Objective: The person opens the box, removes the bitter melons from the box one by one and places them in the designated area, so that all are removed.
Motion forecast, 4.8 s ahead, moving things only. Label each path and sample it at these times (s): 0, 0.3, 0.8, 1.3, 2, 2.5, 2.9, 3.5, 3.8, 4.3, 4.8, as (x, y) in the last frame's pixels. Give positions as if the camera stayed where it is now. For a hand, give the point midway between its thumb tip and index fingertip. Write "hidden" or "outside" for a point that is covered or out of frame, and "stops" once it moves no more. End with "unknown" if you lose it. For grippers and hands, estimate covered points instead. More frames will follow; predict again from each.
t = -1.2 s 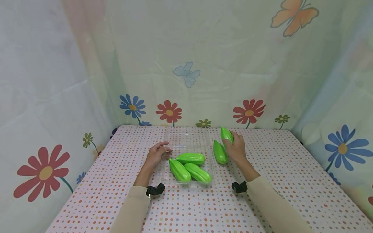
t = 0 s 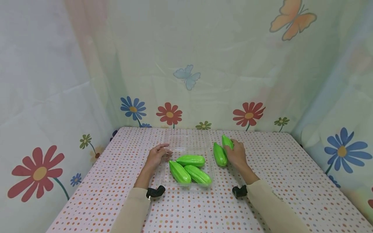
green bitter melon: (228, 144) (228, 145) (228, 147) (228, 148) (228, 149) (228, 149) (228, 149) (229, 149) (229, 150) (229, 152) (232, 155)

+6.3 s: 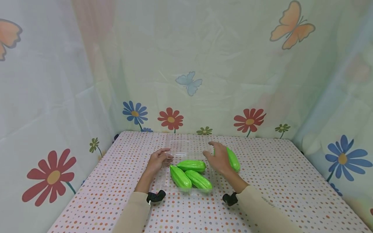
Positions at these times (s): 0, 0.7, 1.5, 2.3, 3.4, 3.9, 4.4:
right hand: (215, 146) (206, 152) (200, 158) (198, 161) stops

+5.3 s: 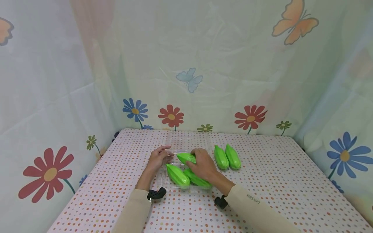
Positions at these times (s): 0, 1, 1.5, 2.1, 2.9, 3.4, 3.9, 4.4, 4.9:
green bitter melon: (188, 159) (190, 156) (193, 153) (198, 148) (207, 144) (211, 142) (217, 140) (225, 138) (234, 139)
right hand: (196, 158) (198, 155) (201, 151) (206, 147) (213, 141) (218, 140) (224, 138) (233, 136) (241, 137)

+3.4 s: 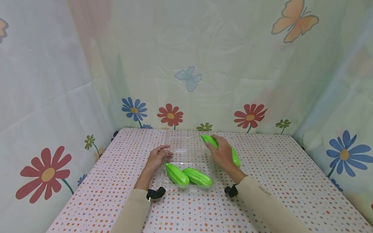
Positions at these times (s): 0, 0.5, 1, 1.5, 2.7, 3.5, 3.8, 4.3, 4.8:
green bitter melon: (210, 141) (217, 139) (224, 137) (233, 138) (240, 143) (239, 148) stops
right hand: (217, 139) (224, 137) (232, 135) (241, 136) (249, 142) (249, 148) stops

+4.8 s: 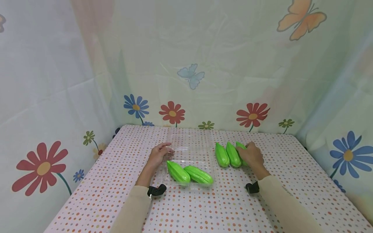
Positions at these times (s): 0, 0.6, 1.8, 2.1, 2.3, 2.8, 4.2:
right hand: (252, 148) (252, 149) (253, 149) (252, 145) (252, 143) (243, 141) (210, 148)

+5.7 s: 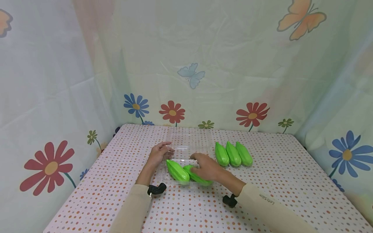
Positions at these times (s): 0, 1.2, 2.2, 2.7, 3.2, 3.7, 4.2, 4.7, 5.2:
green bitter melon: (197, 175) (193, 171) (192, 167) (192, 164) (192, 161) (195, 157) (199, 154) (203, 151) (207, 150)
right hand: (198, 163) (197, 170) (196, 164) (196, 161) (197, 158) (200, 155) (205, 152) (209, 149) (213, 147)

